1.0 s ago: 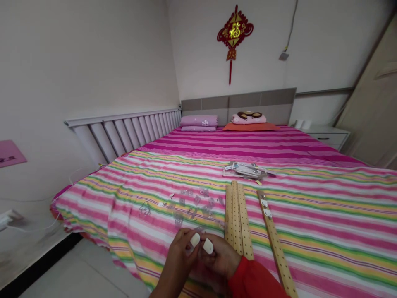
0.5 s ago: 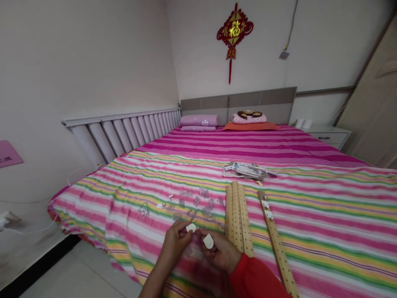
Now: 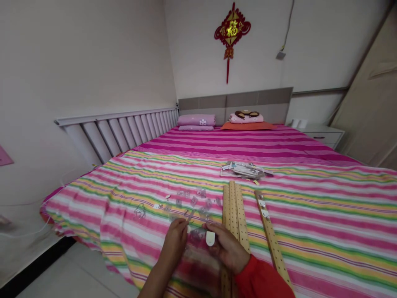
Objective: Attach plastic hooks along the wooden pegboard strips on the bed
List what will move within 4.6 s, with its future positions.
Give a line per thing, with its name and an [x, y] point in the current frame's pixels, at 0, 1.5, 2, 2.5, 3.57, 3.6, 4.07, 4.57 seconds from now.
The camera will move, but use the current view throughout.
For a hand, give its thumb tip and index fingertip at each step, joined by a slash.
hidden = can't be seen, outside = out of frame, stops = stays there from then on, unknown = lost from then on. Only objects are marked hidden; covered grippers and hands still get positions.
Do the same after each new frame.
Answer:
white plastic adhesive hook: [262, 204] [262, 204] [262, 204] [262, 204] [263, 199] [263, 200] [263, 194] [250, 185]
white plastic adhesive hook: [265, 214] [265, 214] [265, 214] [265, 214] [267, 211] [267, 211] [266, 210] [269, 205]
left hand: [185, 226]/[191, 223] [191, 257]/[174, 237] [186, 245]/[171, 230] [204, 220]/[199, 213] [262, 204]/[261, 203] [261, 203]/[261, 202] [259, 189]/[257, 192] [257, 189]/[255, 192]
right hand: [204, 221]/[204, 225] [240, 234]/[239, 233] [279, 226]/[278, 228] [263, 219]/[269, 219] [267, 212]/[270, 219] [267, 211]/[270, 219] [267, 207]/[270, 215] [274, 206]/[271, 213]

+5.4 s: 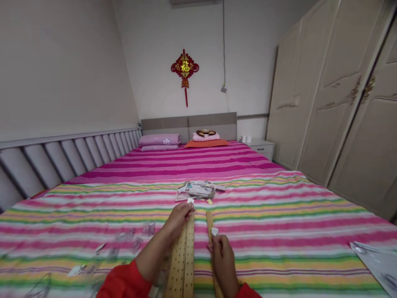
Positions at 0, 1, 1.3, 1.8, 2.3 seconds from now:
white plastic adhesive hook: [190, 201] outside outside outside outside
white plastic adhesive hook: [215, 231] [164, 251] [155, 259] outside outside
left hand: [192, 202]/[192, 210] outside/[69, 296] outside outside outside
right hand: [216, 236]/[215, 245] [165, 265]/[167, 272] [156, 274]/[158, 284] outside outside

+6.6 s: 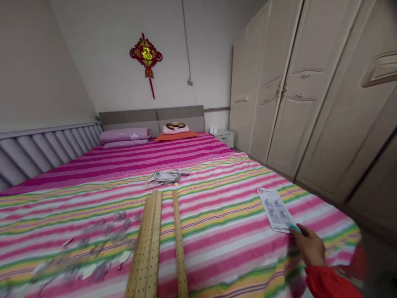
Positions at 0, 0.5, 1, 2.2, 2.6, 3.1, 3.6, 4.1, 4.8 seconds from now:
white plastic adhesive hook: [125, 257] [125, 257] [125, 257] [125, 257] [125, 257] [125, 257] [125, 257] [123, 258] [153, 286]
wooden pegboard strip: [179, 238] [179, 238] [179, 238] [168, 239] stops
right hand: [291, 225]/[294, 223] [204, 273]/[205, 253] [182, 296]/[178, 269] outside [259, 249]/[242, 280] [217, 243]/[221, 278] [172, 266]/[185, 281] [180, 263]/[193, 281] [165, 289]/[162, 286]

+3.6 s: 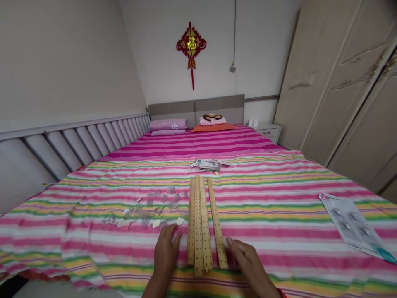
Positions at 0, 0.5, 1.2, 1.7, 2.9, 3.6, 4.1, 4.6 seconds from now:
white plastic adhesive hook: [180, 220] [179, 220] [212, 248] [220, 257] [221, 248] stops
left hand: [178, 231]/[177, 226] [177, 227]/[177, 225] [205, 247]/[203, 247] [215, 260]/[213, 257] [215, 262]/[217, 261] [212, 252]/[219, 247] [212, 254]/[219, 247] [203, 245]/[208, 238]
right hand: [228, 238]/[239, 255] [235, 239]/[246, 258] [225, 254]/[221, 250] [228, 266]/[225, 254] [222, 241]/[221, 244] [220, 239]/[221, 243] [220, 240]/[222, 241] [221, 241]/[221, 237]

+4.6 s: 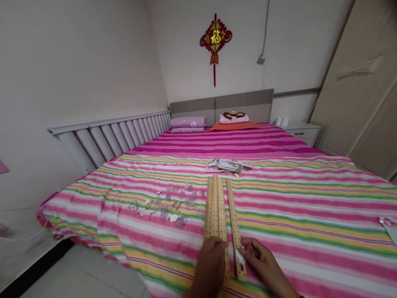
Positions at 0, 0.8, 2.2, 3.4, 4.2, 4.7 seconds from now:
white plastic adhesive hook: [173, 218] hidden [248, 248] [254, 258] [242, 236] [238, 228]
left hand: [220, 249]/[226, 243] [168, 219]/[170, 223] [243, 251]/[239, 258] [245, 264]/[251, 266] [244, 233]/[239, 233] [236, 226]/[234, 227]
right hand: [241, 249]/[240, 245] [248, 249]/[247, 249] [268, 269]/[262, 258] [264, 269]/[258, 251] [243, 230]/[242, 229] [239, 223]/[240, 224]

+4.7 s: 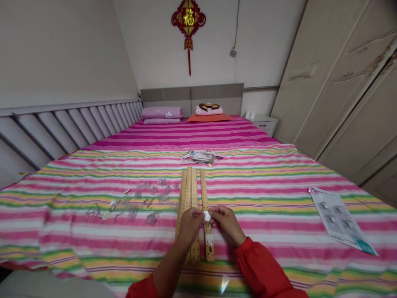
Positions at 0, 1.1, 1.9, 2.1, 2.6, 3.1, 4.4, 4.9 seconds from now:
white plastic adhesive hook: [105, 216] [105, 216] [105, 216] [105, 216] [102, 217] [102, 221] [206, 230] [211, 217]
left hand: [206, 214]/[204, 215] [202, 218]/[203, 218] [166, 212]/[167, 211] [112, 217]/[112, 217] [105, 219]/[104, 219] [101, 223]/[99, 224] [195, 240]/[203, 233] [196, 238]/[204, 232]
right hand: [208, 211]/[210, 212] [207, 213]/[210, 217] [210, 213]/[212, 219] [210, 213]/[213, 221] [209, 214]/[212, 220] [210, 214]/[212, 220] [212, 237]/[209, 247] [218, 218]/[219, 226]

